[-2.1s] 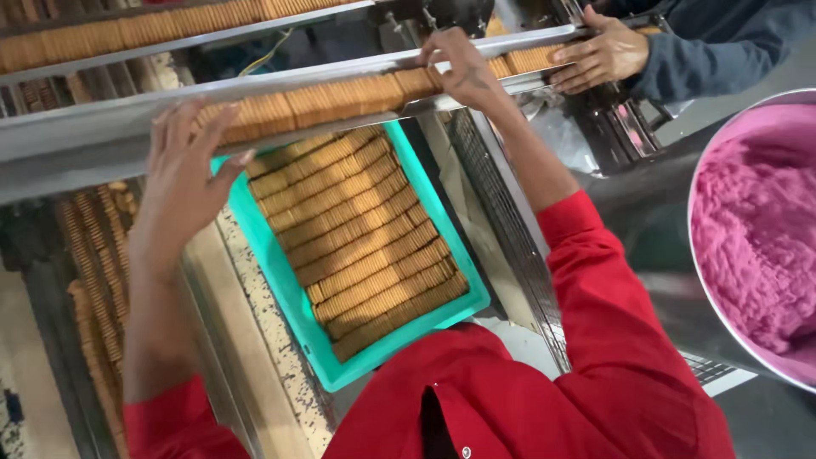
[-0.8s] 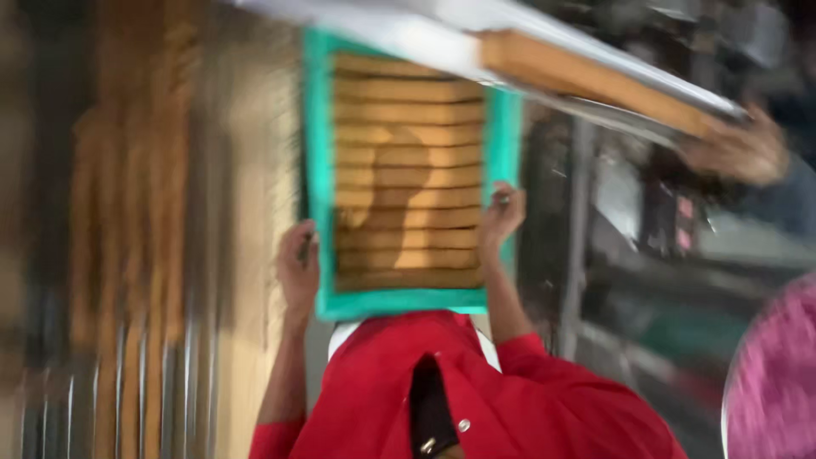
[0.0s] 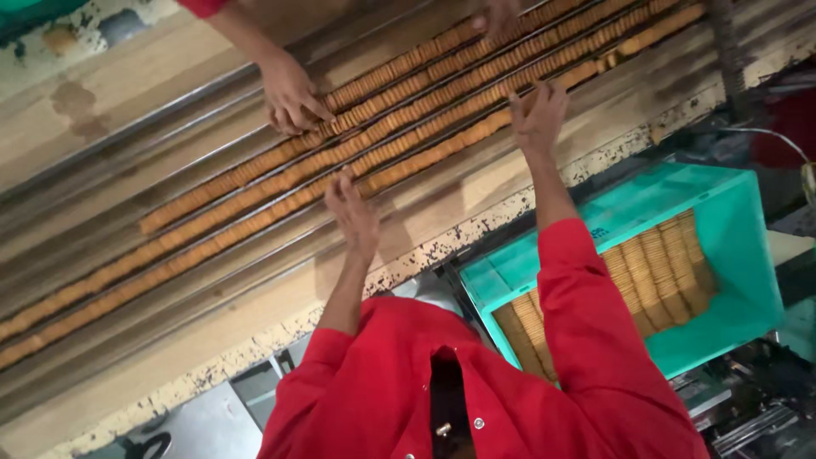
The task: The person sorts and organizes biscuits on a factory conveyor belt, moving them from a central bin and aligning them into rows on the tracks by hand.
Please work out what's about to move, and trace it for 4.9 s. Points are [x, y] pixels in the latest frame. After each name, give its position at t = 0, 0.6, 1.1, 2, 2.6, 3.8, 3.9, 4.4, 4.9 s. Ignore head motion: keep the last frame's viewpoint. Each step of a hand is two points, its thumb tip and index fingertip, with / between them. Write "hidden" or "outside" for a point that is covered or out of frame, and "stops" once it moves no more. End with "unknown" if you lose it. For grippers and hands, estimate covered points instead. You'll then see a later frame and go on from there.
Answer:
row of golden biscuits: [436, 152] [364, 193] [608, 259] outside outside hidden hidden hidden hidden
short stack of golden biscuits: hidden hidden hidden hidden hidden [430, 150] [426, 151] [430, 149] [392, 170]
left hand: [369, 202]/[349, 169] [314, 235]/[298, 218] [542, 226]/[554, 215] outside outside [422, 176]/[406, 149] [422, 179]/[406, 154] [421, 173]/[407, 148] [393, 189]/[378, 166]
right hand: [512, 96]/[537, 81] [388, 195]/[388, 166] [637, 315]/[681, 308] [815, 434]/outside outside [450, 144]/[479, 125] [452, 142]/[478, 120] [459, 137]/[469, 125] [413, 162]/[416, 149]

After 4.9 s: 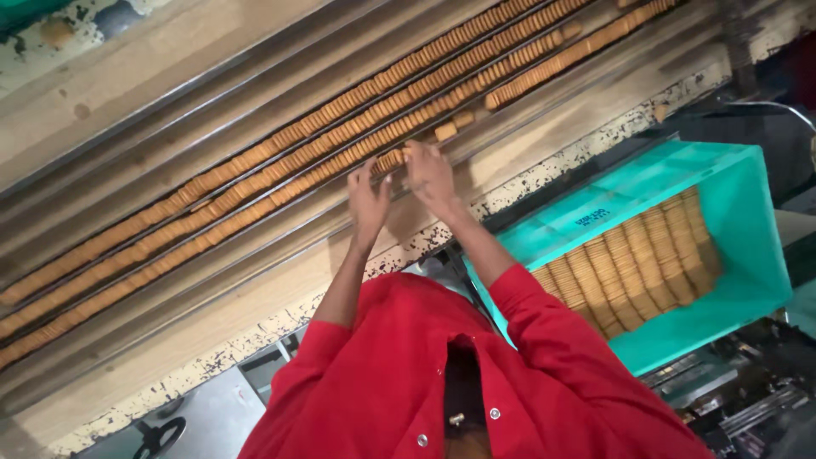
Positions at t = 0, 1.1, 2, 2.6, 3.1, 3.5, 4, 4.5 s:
short stack of golden biscuits: [390, 161] [433, 149] outside outside outside hidden hidden hidden
row of golden biscuits: hidden hidden hidden hidden hidden [527, 114] [481, 118] [496, 110]
left hand: [392, 179]/[376, 157] [425, 169]/[423, 144] outside outside [765, 369]/[787, 371] [397, 193]/[391, 183] [377, 190]/[350, 190] [398, 187]/[363, 171]
right hand: [409, 152]/[413, 139] [451, 160]/[459, 135] outside outside outside/[807, 449] [562, 203]/[563, 193] [585, 63]/[587, 54] [611, 46]/[643, 18]

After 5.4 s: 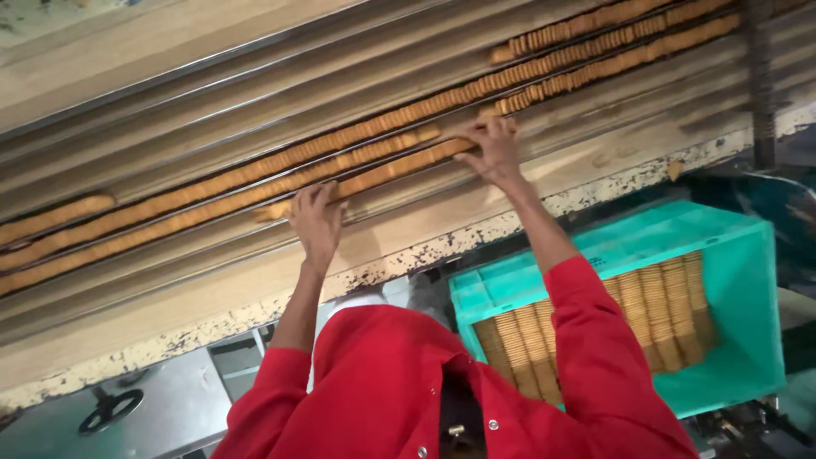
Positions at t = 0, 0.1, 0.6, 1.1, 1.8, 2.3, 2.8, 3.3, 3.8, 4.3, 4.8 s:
row of golden biscuits: [399, 167] [378, 176] [414, 193] outside outside outside stops
left hand: [339, 213]/[328, 189] [328, 218]/[316, 195] [340, 212]/[333, 189] outside outside [611, 394]/[616, 387] [609, 339]/[626, 318] [676, 279]/[692, 270] [672, 270]/[678, 255] [666, 275]/[671, 261] [683, 284]/[695, 271]
right hand: [455, 163]/[459, 136] [437, 174]/[441, 149] [459, 205]/[466, 181] outside outside outside [645, 359]/[676, 372] [688, 340]/[697, 335] [686, 335]/[697, 333] [686, 331]/[702, 332] [697, 338]/[716, 342]

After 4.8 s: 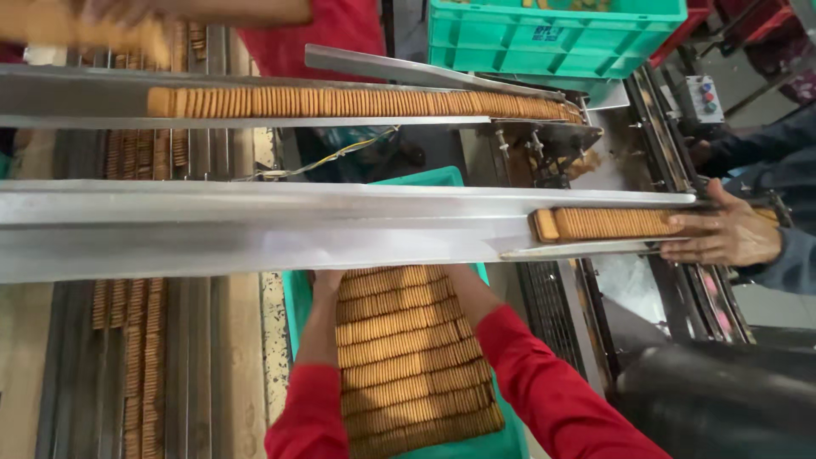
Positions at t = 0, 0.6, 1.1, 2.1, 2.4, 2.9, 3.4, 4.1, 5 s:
row of golden biscuits: hidden [394, 272] [477, 246] [538, 234] stops
row of golden biscuits: hidden hidden hidden hidden [394, 271] [392, 271] [393, 274] [388, 269] [420, 220]
left hand: [355, 245]/[345, 234] [374, 249]/[352, 236] [384, 237]/[374, 214] [358, 290]/[330, 270] [367, 264]/[322, 255] [360, 260]/[340, 245] [370, 267]/[347, 249] [357, 279]/[343, 268] [342, 207]/[313, 176]
right hand: [408, 236]/[413, 219] [454, 251]/[474, 226] [578, 218]/[575, 199] [500, 282]/[504, 274] [417, 256]/[425, 248] [418, 246]/[420, 229] [399, 248]/[403, 222] [418, 269]/[424, 248] [523, 212]/[516, 194]

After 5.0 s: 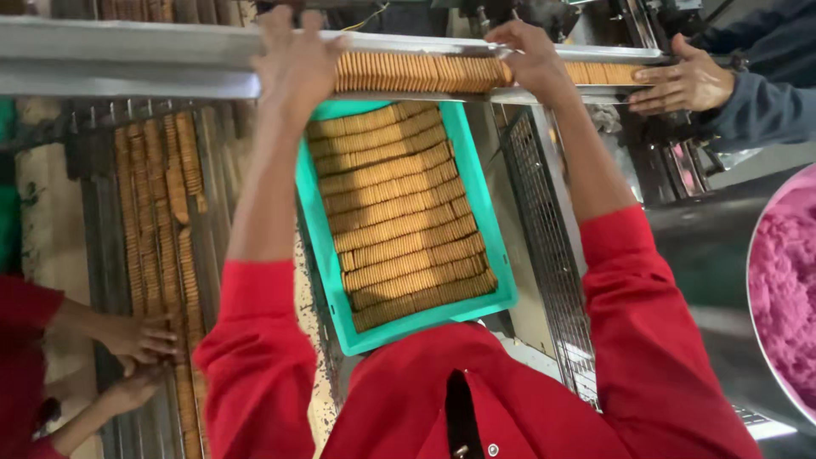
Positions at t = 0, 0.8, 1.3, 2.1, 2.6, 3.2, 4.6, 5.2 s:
row of golden biscuits: [411, 71] [458, 73] [479, 72] [506, 75] [541, 72] [531, 71] hidden hidden
row of golden biscuits: hidden hidden hidden hidden hidden hidden [95, 316] [125, 406]
left hand: [343, 39]/[315, 15] [363, 66]/[350, 31] [396, 57]/[397, 41] [423, 65]/[425, 46] [462, 73]/[468, 45] [319, 288]/[313, 278] [143, 370]/[91, 385] [159, 443]/[139, 450]
right hand: [499, 54]/[492, 37] [567, 64]/[580, 60] [575, 72]/[597, 63] [607, 74]/[609, 65] [649, 61]/[643, 49] [424, 212]/[419, 211] [110, 235]/[92, 215] [163, 362]/[140, 360]

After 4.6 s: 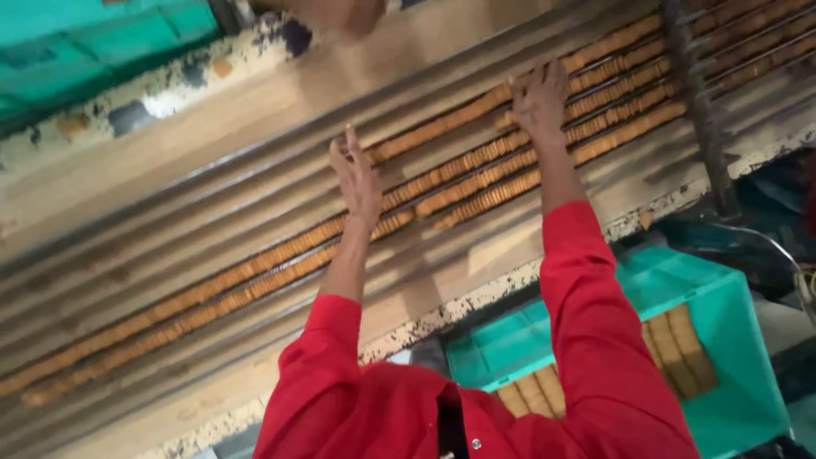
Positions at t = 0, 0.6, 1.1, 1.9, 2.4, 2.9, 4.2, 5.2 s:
row of golden biscuits: [440, 125] [336, 173] [478, 304] outside outside outside stops
row of golden biscuits: hidden hidden hidden hidden hidden hidden [619, 357] outside
left hand: [370, 173]/[350, 133] [292, 211]/[278, 189] [413, 294]/[430, 275] outside outside [654, 399]/[667, 365] [621, 352]/[629, 320] outside
right hand: [514, 81]/[540, 56] [374, 177]/[369, 148] [521, 346]/[544, 328] outside outside outside [629, 378]/[643, 374] outside

